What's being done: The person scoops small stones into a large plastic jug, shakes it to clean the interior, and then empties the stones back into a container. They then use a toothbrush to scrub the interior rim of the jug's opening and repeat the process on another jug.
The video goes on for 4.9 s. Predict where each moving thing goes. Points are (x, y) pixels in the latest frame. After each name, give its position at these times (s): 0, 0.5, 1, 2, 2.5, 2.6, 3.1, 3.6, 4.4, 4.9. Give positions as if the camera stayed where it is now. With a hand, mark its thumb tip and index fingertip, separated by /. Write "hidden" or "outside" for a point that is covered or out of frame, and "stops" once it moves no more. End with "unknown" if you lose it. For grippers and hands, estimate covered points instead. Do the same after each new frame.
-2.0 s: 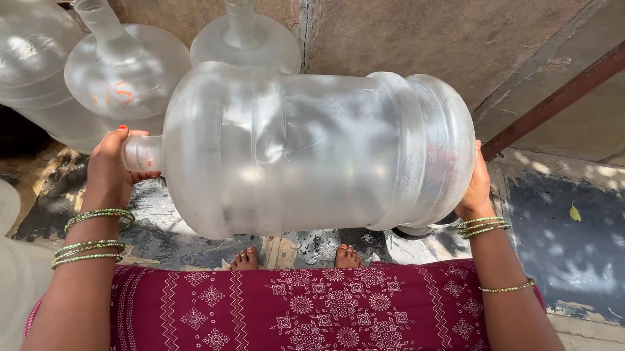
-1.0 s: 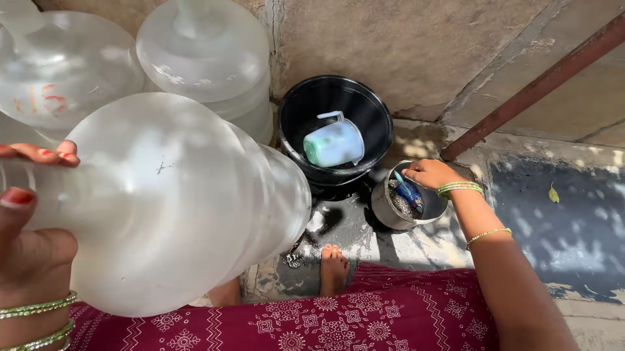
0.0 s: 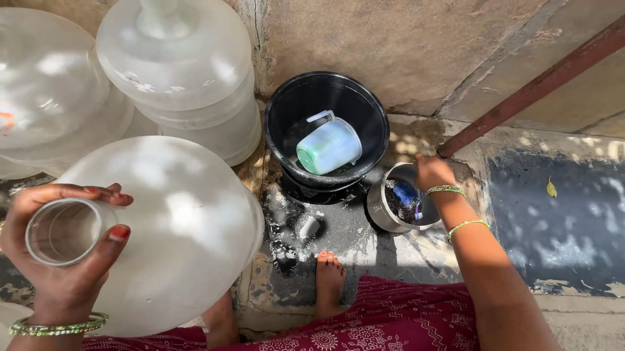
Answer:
clear plastic jug with small X mark: (151, 234) (217, 236) (218, 251) (166, 237) (199, 218) (208, 204) (205, 219) (213, 232) (194, 233) (201, 230)
purple and teal toothbrush: (402, 182) (450, 166) (229, 239) (287, 178) (266, 182) (260, 179) (226, 177) (217, 229) (216, 248) (255, 252)
left hand: (128, 220)/(90, 204) (249, 207)/(233, 177) (278, 228)/(269, 174) (256, 226)/(265, 174) (271, 200)/(252, 156) (271, 197)/(249, 153) (242, 188)/(222, 151) (259, 231)/(244, 173) (275, 221)/(265, 194) (289, 226)/(271, 194)
right hand: (415, 178)/(419, 167) (521, 162)/(536, 142) (234, 227)/(245, 196) (289, 181)/(285, 175) (263, 175)/(261, 176) (259, 176)/(257, 177) (219, 177)/(224, 177) (208, 222)/(218, 212) (208, 251)/(211, 229) (242, 250)/(241, 236)

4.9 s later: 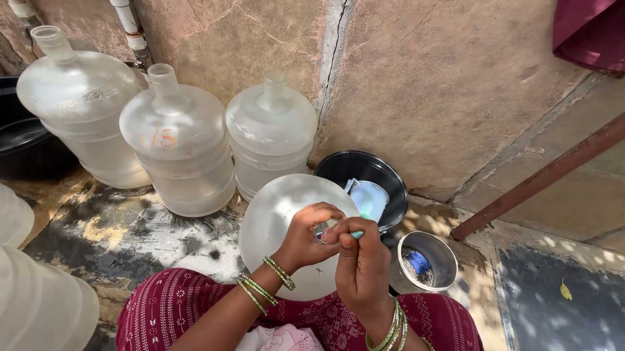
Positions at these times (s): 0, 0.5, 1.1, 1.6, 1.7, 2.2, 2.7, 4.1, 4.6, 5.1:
clear plastic jug with small X mark: (298, 234) (288, 244) (285, 252) (281, 258) (279, 259) (283, 250) (300, 242) (294, 245) (283, 253) (290, 254)
purple and teal toothbrush: (344, 236) (337, 237) (341, 240) (335, 241) (355, 242) (352, 248) (335, 239) (346, 243) (319, 255) (331, 273)
left hand: (350, 241)/(342, 220) (340, 243)/(329, 214) (336, 259)/(337, 217) (342, 266)/(338, 234) (342, 267)/(337, 238) (339, 262)/(337, 232) (322, 247)/(313, 221) (346, 260)/(331, 229) (326, 278)/(329, 234) (301, 146)/(302, 112)
right hand: (340, 231)/(336, 229) (348, 229)/(344, 229) (349, 234)/(343, 231) (339, 224)/(340, 229) (374, 222)/(369, 227) (361, 234)/(359, 237) (331, 243)/(333, 236) (352, 235)/(347, 233) (316, 246)/(319, 245) (309, 261)/(325, 261)

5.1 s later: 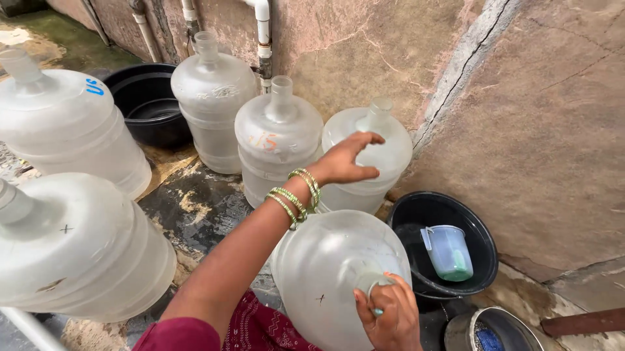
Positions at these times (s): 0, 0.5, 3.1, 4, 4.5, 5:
clear plastic jug with small X mark: (340, 278) (356, 288) hidden hidden (361, 293) (344, 229)
purple and teal toothbrush: (377, 311) hidden hidden hidden (383, 224) (363, 243)
greenish clear plastic jug: (363, 158) (345, 175) (137, 157) stops
left hand: (373, 175)/(382, 143) (375, 146)/(361, 131) (173, 126)/(142, 102) (220, 148)/(205, 128) (384, 262)/(380, 230) (357, 254)/(372, 223)
right hand: (356, 291)/(373, 296) (351, 315)/(364, 331) unknown

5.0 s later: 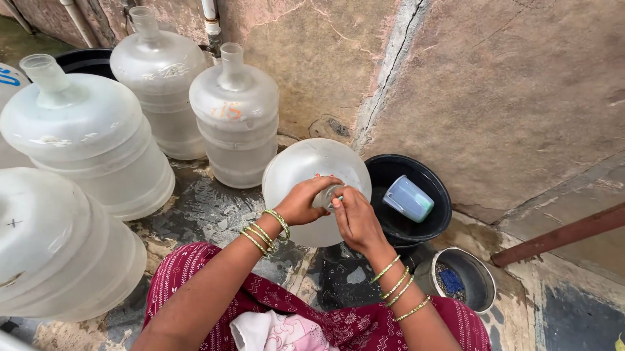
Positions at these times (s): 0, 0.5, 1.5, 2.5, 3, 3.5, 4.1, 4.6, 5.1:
purple and teal toothbrush: (335, 201) (344, 178) (343, 185) (340, 191) (339, 192) (333, 194) (347, 190) (353, 187) (351, 185)
left hand: (331, 214)/(342, 183) (352, 185)/(352, 160) (361, 186)/(359, 174) (343, 200)/(348, 165) (354, 188)/(356, 178) (352, 190)/(347, 182) (358, 196)/(350, 184) (352, 191)/(353, 181) (351, 191)/(344, 171)
right hand: (336, 200)/(338, 196) (339, 172)/(341, 168) (345, 176)/(348, 183) (348, 179)/(348, 178) (347, 181)/(348, 176) (339, 189)/(343, 187) (358, 182)/(350, 188) (347, 185)/(349, 187) (349, 183)/(347, 181)

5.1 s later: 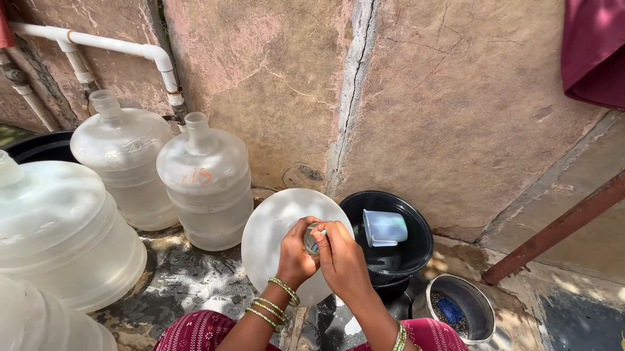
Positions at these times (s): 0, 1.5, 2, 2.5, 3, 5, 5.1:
purple and teal toothbrush: (320, 235) (322, 247) (324, 246) (324, 246) (326, 247) (323, 241) (322, 239)
left hand: (325, 239)/(314, 220) (336, 250)/(335, 239) stops
right hand: (318, 233)/(317, 231) (325, 240)/(325, 240) (331, 237)/(330, 238) (327, 240)/(325, 242) (332, 240)/(329, 242) (315, 241)/(319, 241) (315, 241)/(319, 241)

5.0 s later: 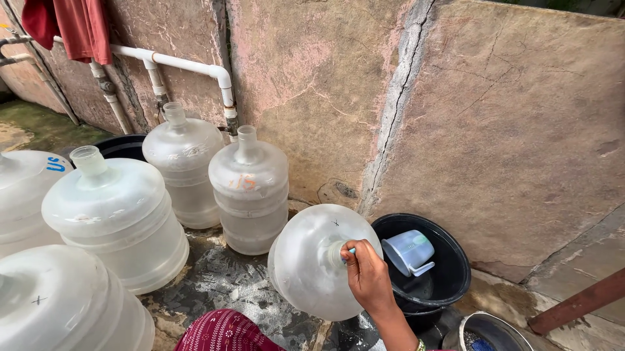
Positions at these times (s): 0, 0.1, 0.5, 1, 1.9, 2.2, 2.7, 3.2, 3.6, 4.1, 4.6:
purple and teal toothbrush: (351, 252) (350, 250) (350, 253) (349, 252) (347, 258) (351, 258) (347, 263) stops
right hand: (343, 251)/(347, 252) (342, 251)/(347, 252) (344, 252)/(348, 253) (347, 248)/(347, 249) (347, 251)/(347, 251) (358, 247)/(357, 248) (352, 256)/(351, 254) (346, 254)/(348, 254) (356, 259)/(355, 257) (355, 260)/(356, 256) (350, 258)/(350, 256)

